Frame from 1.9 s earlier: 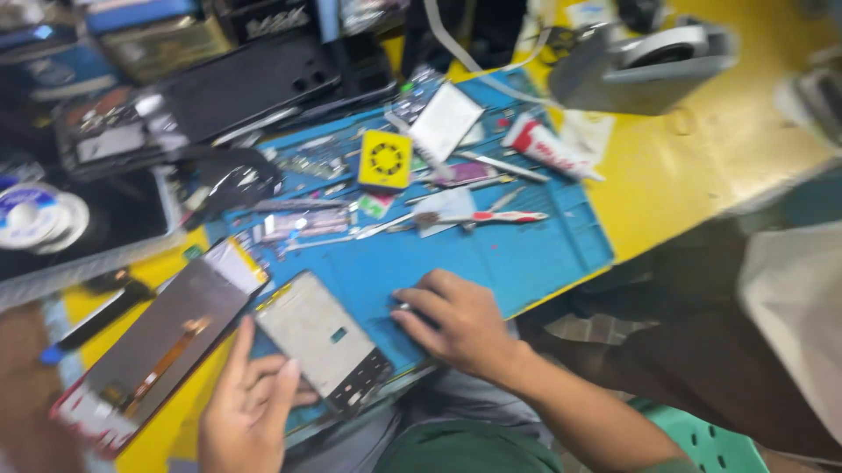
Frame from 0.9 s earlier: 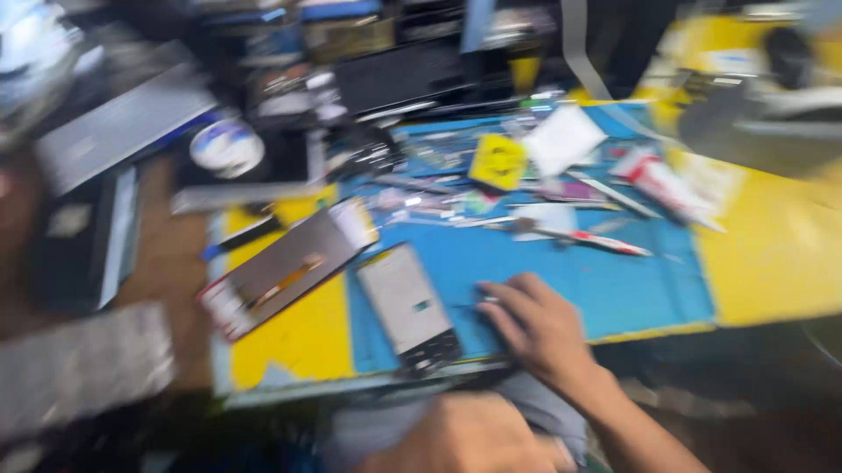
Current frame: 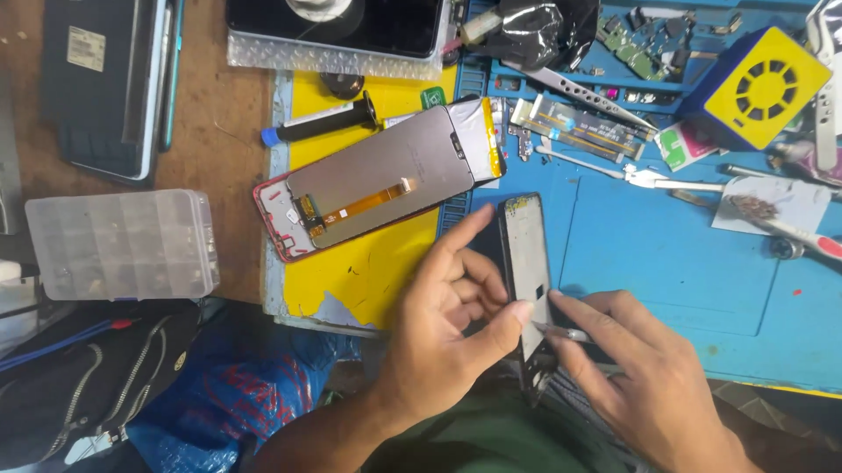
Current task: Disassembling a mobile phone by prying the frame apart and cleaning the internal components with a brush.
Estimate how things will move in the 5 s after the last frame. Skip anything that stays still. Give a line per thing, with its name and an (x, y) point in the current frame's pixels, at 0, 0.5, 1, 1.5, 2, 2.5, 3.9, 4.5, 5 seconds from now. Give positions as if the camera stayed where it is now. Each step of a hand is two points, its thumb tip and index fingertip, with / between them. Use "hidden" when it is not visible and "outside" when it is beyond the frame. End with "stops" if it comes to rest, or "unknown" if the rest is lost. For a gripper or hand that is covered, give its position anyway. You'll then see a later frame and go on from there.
silver craft knife: (608, 343) (633, 323) (640, 322) (643, 326) (641, 327) (643, 327) (643, 325) (644, 312) (643, 309)
left hand: (523, 311)/(487, 210) (529, 297)/(495, 192) (544, 298)/(506, 193) (541, 300)/(505, 196) (542, 303)/(505, 196) (544, 300)/(504, 198) (539, 307)/(504, 202) stops
right hand: (559, 342)/(553, 295) (606, 329)/(568, 311) (568, 329)/(562, 311) (567, 328)/(564, 315) (568, 322)/(562, 314) (568, 315)/(565, 310) (571, 314)/(567, 309) (570, 303)/(564, 299) (570, 303)/(564, 294)

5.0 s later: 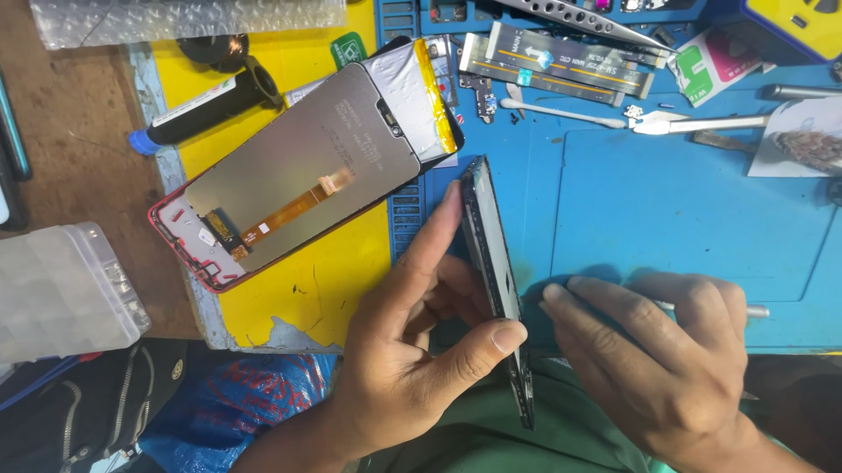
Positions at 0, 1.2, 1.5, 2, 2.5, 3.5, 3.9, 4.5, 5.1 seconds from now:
black and silver phone frame: (500, 292) (501, 293) (500, 293) (500, 291) (501, 292) (502, 288) (500, 284) (585, 325) (585, 283)
silver craft knife: (653, 305) (655, 297) (655, 300) (653, 282) (655, 269) (636, 255) (680, 248) (700, 390) (734, 420)
left hand: (513, 334)/(455, 195) (513, 333)/(458, 196) (511, 333)/(455, 199) (512, 334)/(458, 197) (513, 335)/(458, 201) (514, 343)/(461, 208) (456, 321)/(431, 227) (594, 312)/(594, 341) (528, 377)/(573, 294)
right hand: (559, 301)/(551, 292) (557, 290)/(551, 283) (557, 298)/(550, 290) (553, 280)/(547, 275) (572, 264)/(577, 251) (559, 256)/(547, 236) (614, 247)/(618, 230) (632, 375)/(614, 408) (739, 416)/(688, 356)

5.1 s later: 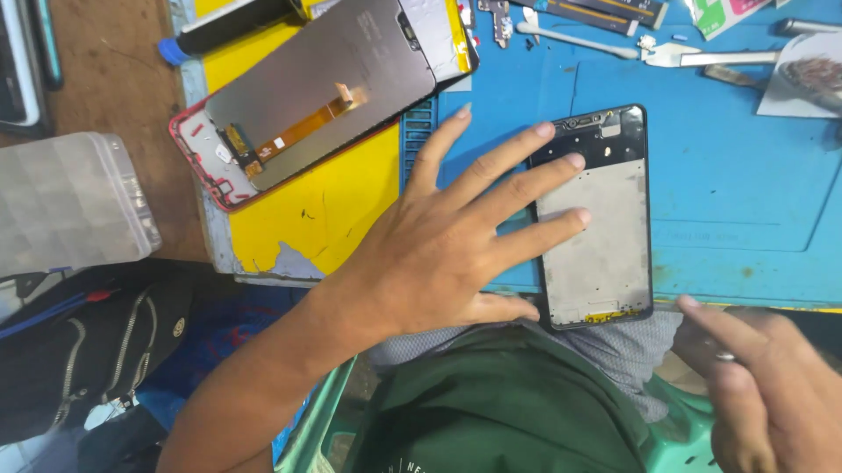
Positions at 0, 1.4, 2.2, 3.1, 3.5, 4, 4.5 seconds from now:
silver craft knife: (732, 360) (666, 293) (666, 283) (663, 276) (662, 259) (662, 250) (661, 249)
left hand: (529, 318)/(580, 222) (545, 314)/(567, 194) (544, 312)/(568, 191) (549, 318)/(577, 181) (549, 322)/(580, 174) (549, 317)/(581, 175) (555, 317)/(581, 177)
right hand: (737, 355)/(690, 302) (584, 278)/(571, 281) (574, 283)/(571, 274) (578, 279)/(572, 270) (578, 256)/(570, 253) (583, 248)/(570, 241) (577, 250)/(570, 243)

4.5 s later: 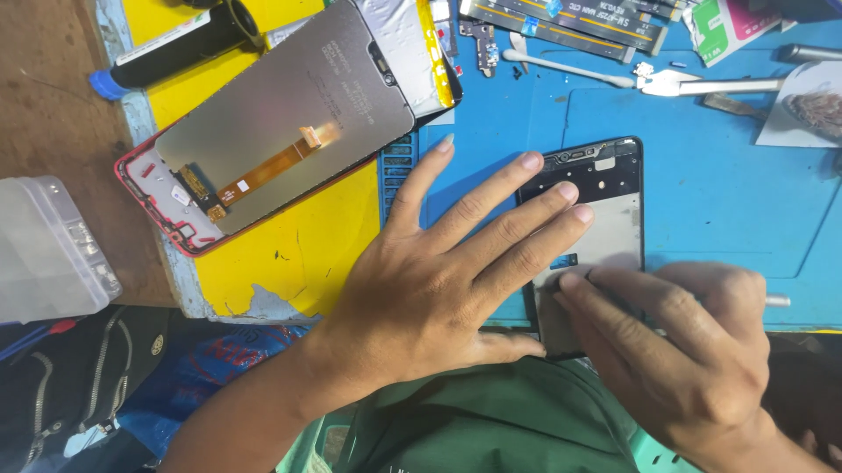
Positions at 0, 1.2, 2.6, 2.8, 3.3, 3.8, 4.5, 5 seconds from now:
silver craft knife: (666, 292) (667, 261) (669, 241) (668, 232) (665, 240) (679, 245) (696, 280) (641, 356)
left hand: (553, 351)/(583, 219) (527, 299)/(600, 178) (531, 306)/(604, 155) (532, 304)/(605, 156) (533, 306)/(605, 151) (518, 286)/(573, 207) (506, 314)/(492, 332) (537, 390)/(504, 377)
right hand: (577, 288)/(570, 282) (568, 262)/(566, 257) (571, 251)/(570, 242) (575, 242)/(571, 232) (572, 257)/(572, 246) (590, 262)/(595, 240) (608, 287)/(611, 262) (559, 368)/(557, 346)

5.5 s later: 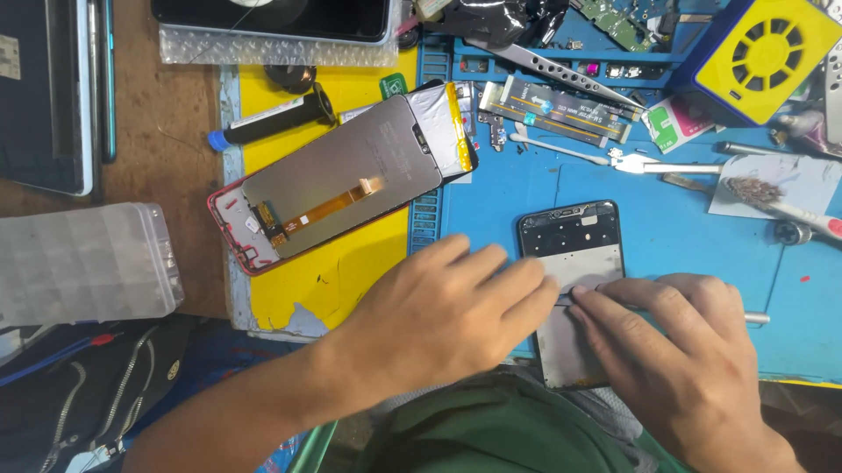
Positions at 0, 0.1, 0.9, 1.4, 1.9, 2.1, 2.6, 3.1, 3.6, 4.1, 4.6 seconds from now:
silver craft knife: (658, 309) (657, 307) (651, 305) (656, 303) (656, 308) (652, 304) (650, 285) (628, 261) (628, 263) (631, 264) (630, 256)
left hand: (529, 281)/(534, 286) (539, 267)/(509, 299) (503, 261)/(481, 297) (553, 292)/(523, 314) (504, 269)/(494, 300) (429, 307)/(435, 328) (533, 342)/(524, 316) (565, 374)/(549, 323) stops
right hand: (585, 307)/(583, 294) (587, 315)/(585, 299) (580, 302)/(578, 290) (580, 305)/(579, 291) (586, 308)/(582, 295) (578, 304)/(578, 292) (577, 293)/(573, 276) (558, 283)/(560, 262) (560, 281)/(560, 264) (560, 277)/(556, 265) (557, 269)/(555, 260)

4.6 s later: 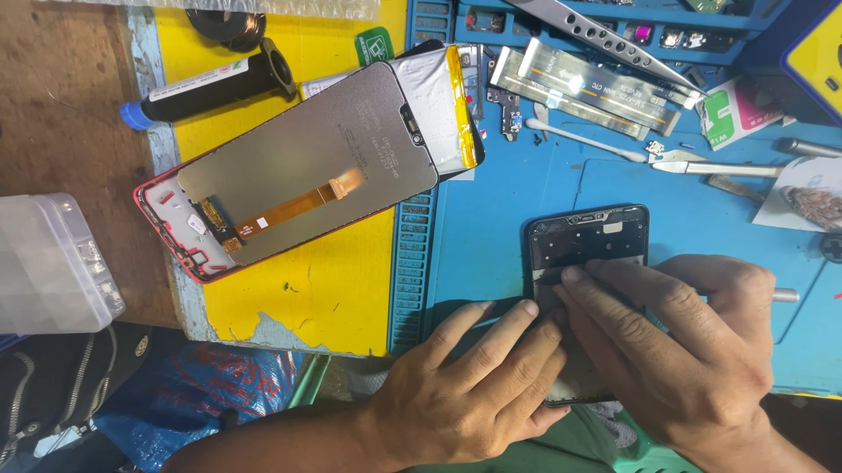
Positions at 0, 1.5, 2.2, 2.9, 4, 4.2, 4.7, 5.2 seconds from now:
silver craft knife: (668, 285) (670, 254) (674, 245) (676, 231) (679, 248) (679, 261) (733, 284) (646, 455)
left hand: (574, 406)/(559, 349) (579, 407)/(564, 344) (579, 402)/(565, 342) (579, 403)/(568, 342) (583, 404)/(568, 341) (584, 405)/(569, 339) (583, 462)/(568, 367) outside
right hand: (575, 290)/(574, 280) (575, 264)/(573, 255) (578, 259)/(572, 243) (578, 235)/(572, 224) (569, 270)/(572, 245) (572, 273)/(574, 252) (644, 274)/(652, 275) (574, 461)/(573, 436)

